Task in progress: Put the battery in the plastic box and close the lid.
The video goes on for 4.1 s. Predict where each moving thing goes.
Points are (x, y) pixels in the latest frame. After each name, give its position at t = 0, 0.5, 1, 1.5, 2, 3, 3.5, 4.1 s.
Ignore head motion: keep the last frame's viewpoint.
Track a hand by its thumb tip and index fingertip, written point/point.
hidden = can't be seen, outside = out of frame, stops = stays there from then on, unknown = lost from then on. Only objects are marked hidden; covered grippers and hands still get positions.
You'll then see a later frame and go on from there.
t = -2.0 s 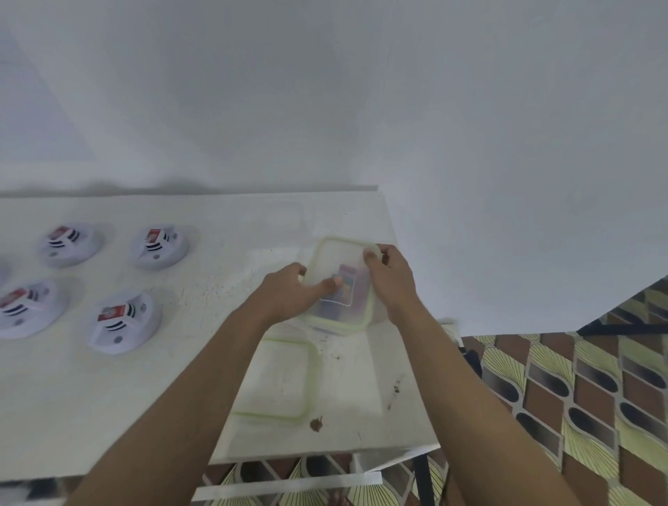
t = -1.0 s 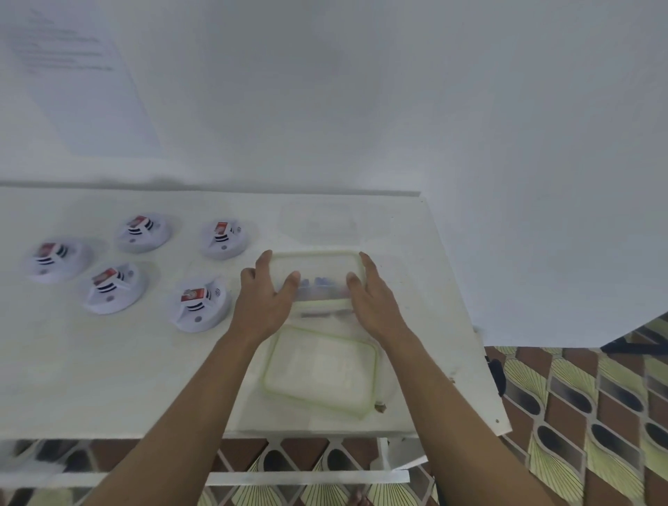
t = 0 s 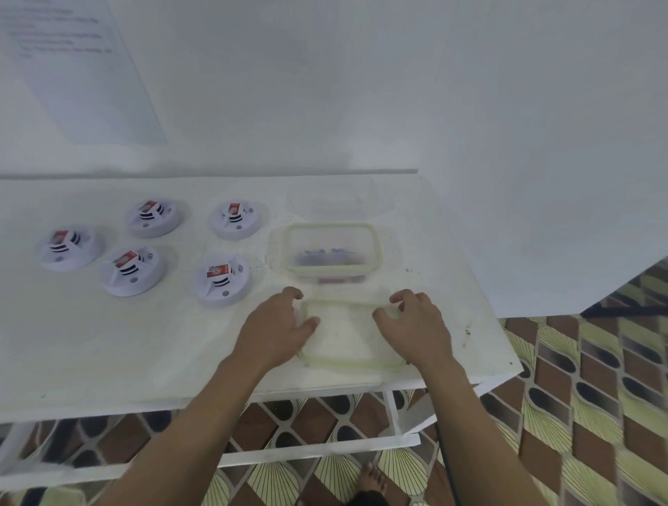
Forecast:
clear lid with green rim: (350, 334) (345, 302) (328, 217) (326, 190) (334, 191) (334, 196) stops
left hand: (315, 313)/(300, 292) (292, 286)/(285, 304) (273, 210)/(273, 207) (290, 174)/(295, 167) (310, 172)/(297, 157) (317, 174)/(301, 162) (322, 176)/(303, 169) (318, 179)/(305, 167)
right hand: (381, 310)/(390, 298) (395, 277)/(397, 262) (401, 197)/(391, 182) (372, 182)/(377, 175) (367, 179)/(383, 175) (371, 178)/(377, 183) (376, 175)/(381, 181) (371, 181)/(379, 175)

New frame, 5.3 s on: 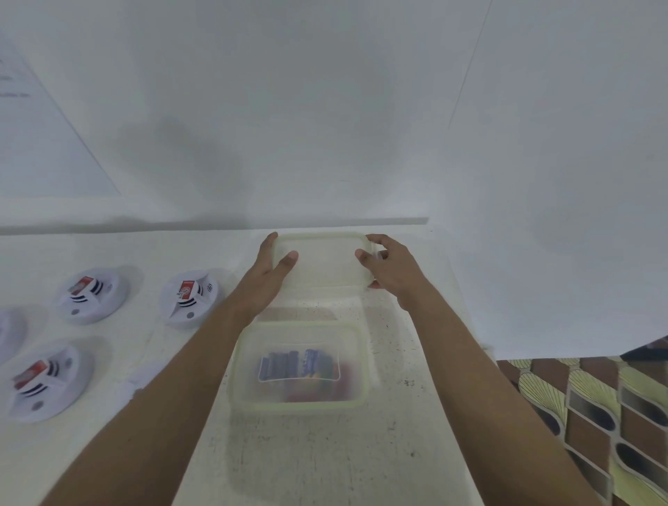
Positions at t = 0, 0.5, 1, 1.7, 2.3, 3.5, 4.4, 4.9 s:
clear lid with green rim: (324, 261) (321, 261) (320, 262) (321, 260) (325, 260) (336, 266) (327, 264) (327, 268)
empty clear plastic box: (324, 271) (324, 271) (324, 271) (324, 271) (326, 267) (338, 272) (328, 266) (329, 270)
left hand: (292, 251)/(278, 230) (286, 250)/(272, 236) (287, 254)/(266, 245) (291, 251)/(275, 219) (310, 253)/(290, 225) (330, 257)/(303, 240) (333, 249)/(309, 209) (334, 253)/(318, 219)
right hand: (358, 249)/(364, 238) (356, 249)/(364, 237) (357, 250)/(364, 238) (358, 249)/(364, 237) (358, 249)/(363, 237) (369, 242)/(389, 231) (349, 237)/(357, 226) (346, 239)/(349, 228)

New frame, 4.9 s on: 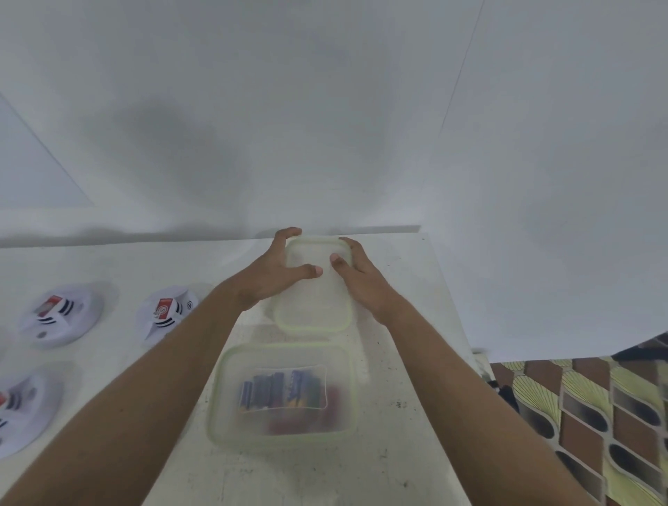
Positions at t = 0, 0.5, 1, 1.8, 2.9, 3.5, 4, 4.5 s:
clear lid with green rim: (315, 283) (319, 277) (314, 272) (313, 274) (304, 279) (305, 279) (305, 277) (297, 287)
empty clear plastic box: (315, 289) (320, 285) (315, 281) (313, 283) (305, 286) (305, 286) (306, 286) (298, 297)
left hand: (322, 268)/(305, 230) (306, 253)/(265, 263) (298, 262)/(273, 234) (301, 266)/(287, 246) (311, 261)/(283, 228) (315, 269)/(286, 231) (293, 261)/(260, 253) (276, 285)/(231, 248)
right hand: (334, 252)/(337, 239) (351, 267)/(370, 247) (344, 254)/(353, 241) (341, 255)/(349, 240) (329, 249)/(335, 237) (328, 249)/(335, 234) (336, 261)/(355, 248) (345, 290)/(349, 292)

